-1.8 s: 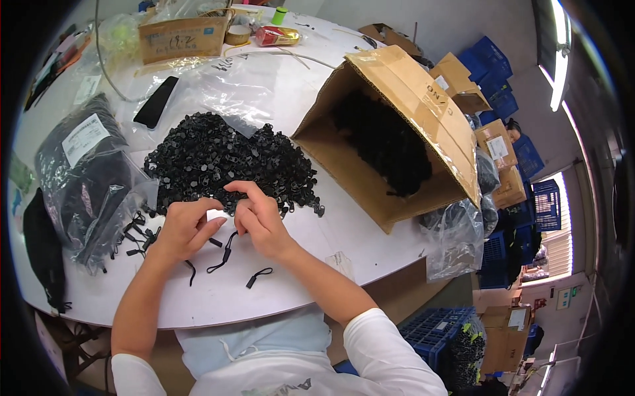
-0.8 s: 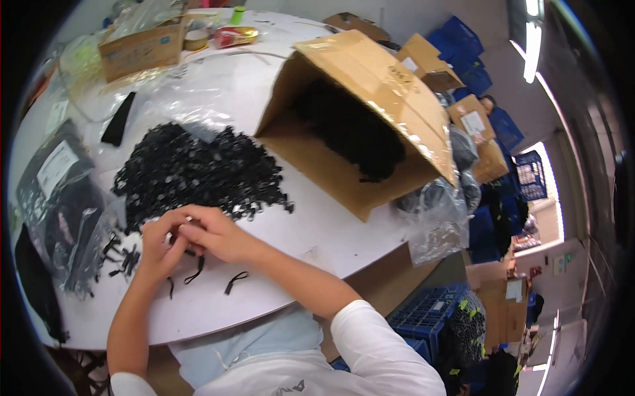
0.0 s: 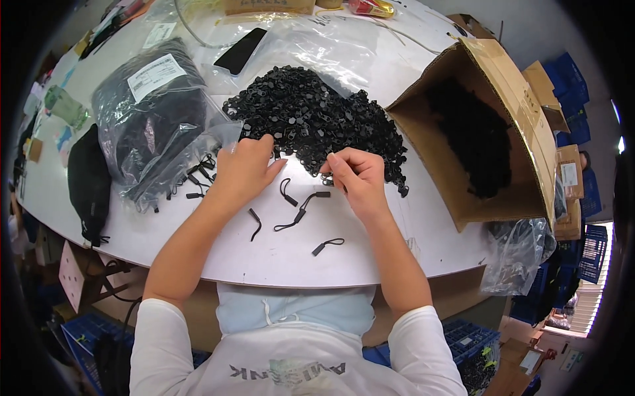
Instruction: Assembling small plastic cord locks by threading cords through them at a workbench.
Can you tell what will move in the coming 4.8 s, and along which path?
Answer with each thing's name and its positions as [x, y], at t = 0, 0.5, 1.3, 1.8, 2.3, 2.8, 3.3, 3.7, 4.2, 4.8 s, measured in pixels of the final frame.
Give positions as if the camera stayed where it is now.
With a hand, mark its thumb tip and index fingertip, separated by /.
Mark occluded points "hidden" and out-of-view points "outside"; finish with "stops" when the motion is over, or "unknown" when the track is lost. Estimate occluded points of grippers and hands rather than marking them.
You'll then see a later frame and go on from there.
black cord loop with plastic tab: [328, 174] [311, 169] [306, 168] [311, 176] [317, 185] [303, 174] [302, 177] [316, 181] [320, 174] [326, 187]
left hand: [284, 159]/[267, 154] [278, 156]/[268, 152] [295, 163]/[287, 163] [300, 171]/[294, 172] [302, 169]/[292, 174] [290, 158]/[284, 178] [293, 158]/[298, 159] [305, 180]/[311, 169] [307, 163]/[309, 158] [320, 183]/[316, 177]
right hand: [331, 156]/[326, 173] [317, 167]/[311, 169] [310, 172]/[310, 167] [309, 180]/[309, 179] [303, 180]/[306, 176] [298, 180]/[303, 174] [296, 183]/[298, 178] [314, 184]/[314, 181] [314, 179]/[320, 179] [309, 186]/[315, 183]

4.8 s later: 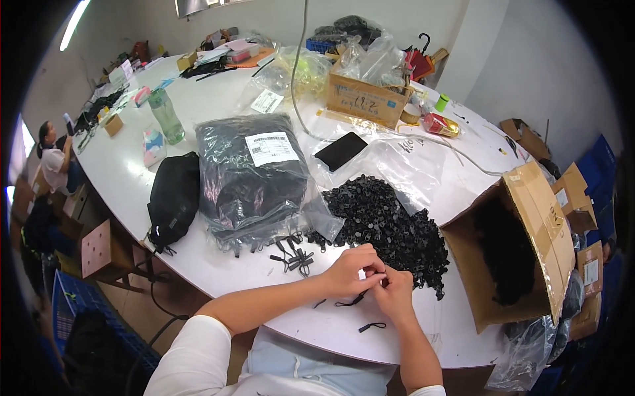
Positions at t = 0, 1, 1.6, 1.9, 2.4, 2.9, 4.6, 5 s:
black cord loop with plastic tab: [383, 281] [358, 267] hidden hidden hidden hidden hidden hidden
left hand: [381, 277]/[379, 272] [357, 245]/[346, 258] [360, 256]/[354, 246] [355, 252]/[356, 243] [360, 259]/[361, 253] [362, 257]/[363, 250] [368, 249]/[363, 250] unknown
right hand: [370, 277]/[374, 276] [374, 279]/[377, 289] [439, 254]/[436, 256] [421, 247]/[412, 254] [431, 257]/[431, 249] [425, 254]/[416, 261] [376, 278]/[376, 273] [378, 278]/[374, 273]

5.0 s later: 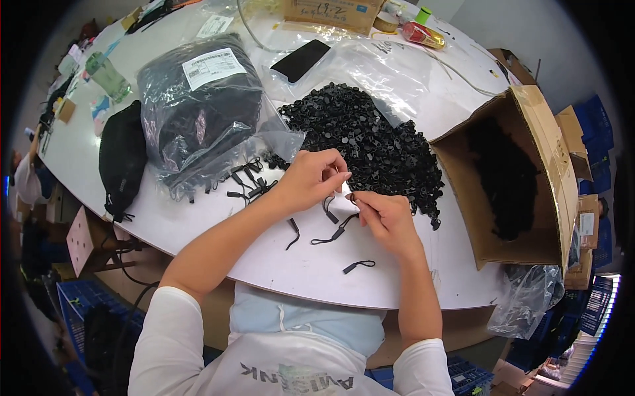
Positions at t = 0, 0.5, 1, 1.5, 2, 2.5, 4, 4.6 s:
black cord loop with plastic tab: [354, 199] [370, 207] [357, 204] [347, 204] [360, 196] [361, 197] [364, 206] [366, 206]
right hand: [360, 206]/[354, 200] [364, 204]/[358, 199] [349, 202]/[351, 199] [341, 203]/[344, 201] [352, 198]/[357, 192] [352, 196]/[358, 189] [351, 203]/[360, 199] [354, 205]/[361, 205]

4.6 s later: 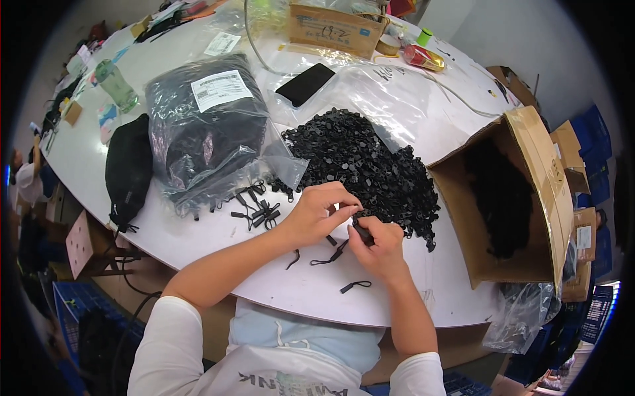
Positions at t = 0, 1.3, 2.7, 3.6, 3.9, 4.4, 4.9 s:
black cord loop with plastic tab: [362, 230] [352, 220] [357, 243] hidden hidden hidden hidden
black cord loop with plastic tab: hidden hidden hidden [357, 213] [356, 234] [400, 256] [429, 285]
left hand: [353, 211]/[359, 207] [343, 216]/[347, 211] [350, 224]/[334, 224] [347, 182]/[340, 198] [341, 176]/[332, 192] [345, 177]/[351, 190] [341, 197]/[349, 195]
right hand: [351, 229]/[358, 229] [347, 224]/[355, 224] [390, 247]/[398, 254] [375, 172]/[367, 162] [374, 206]/[368, 189] [416, 239]/[405, 251] [478, 327]/[497, 298]

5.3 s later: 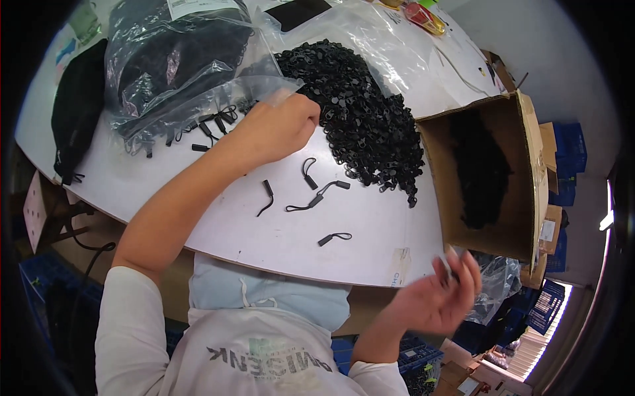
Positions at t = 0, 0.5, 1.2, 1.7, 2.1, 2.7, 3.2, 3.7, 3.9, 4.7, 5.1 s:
black cord loop with plastic tab: [451, 274] [464, 157] [357, 159] [357, 171] [344, 166] [363, 167] [354, 169] [351, 161] [346, 163] [345, 158] [350, 168]
small black plastic slider: hidden hidden [337, 152] [335, 163] [333, 173] hidden hidden [341, 152] [335, 154] [336, 148] [335, 148]
left hand: [305, 125]/[306, 128] [312, 134]/[299, 121] [319, 148]/[322, 141] [322, 162]/[326, 157] [314, 164]/[325, 160] [345, 159]/[333, 168] [349, 148]/[351, 147] [336, 156]/[342, 148] [330, 155]/[337, 147] [335, 144]/[336, 138] [347, 150]/[339, 151]
right hand: [453, 283]/[466, 265] [464, 159]/[457, 143] [352, 155]/[355, 156] [346, 165]/[345, 156] [343, 174]/[339, 166] [345, 164]/[350, 160] [341, 168]/[347, 162] [344, 162]/[348, 157] [341, 163]/[344, 160] [339, 160]/[345, 161] [337, 168]/[347, 172]

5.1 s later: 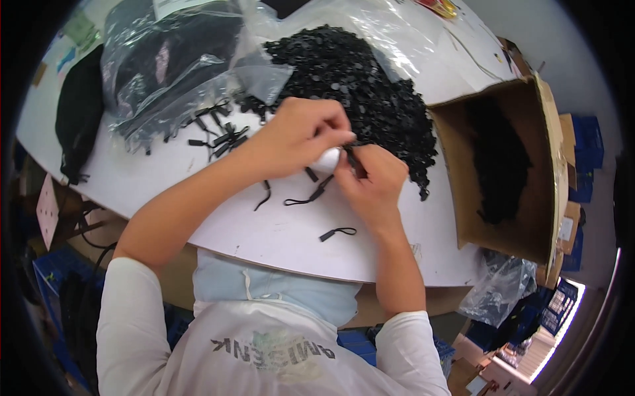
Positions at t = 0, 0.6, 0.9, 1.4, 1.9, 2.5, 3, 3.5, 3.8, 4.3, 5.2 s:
black cord loop with plastic tab: [353, 158] [338, 144] [341, 158] hidden hidden hidden hidden hidden hidden hidden hidden
left hand: [349, 139]/[341, 141] [334, 132]/[336, 128] [335, 139]/[331, 135] [341, 144]/[324, 155] [336, 148]/[360, 149] [328, 151]/[335, 132] [328, 151]/[334, 137] [311, 146]/[321, 133] [308, 142]/[310, 132] [316, 145]/[325, 128] [309, 144]/[306, 132]
right hand: [340, 159]/[351, 163] [333, 153]/[333, 157] [332, 158]/[334, 160] [434, 158]/[422, 160] [317, 174]/[322, 134] [411, 126]/[415, 112] [376, 134]/[369, 148] [351, 143]/[359, 149] [346, 145]/[353, 150] [353, 141]/[361, 150] [342, 150]/[347, 149]

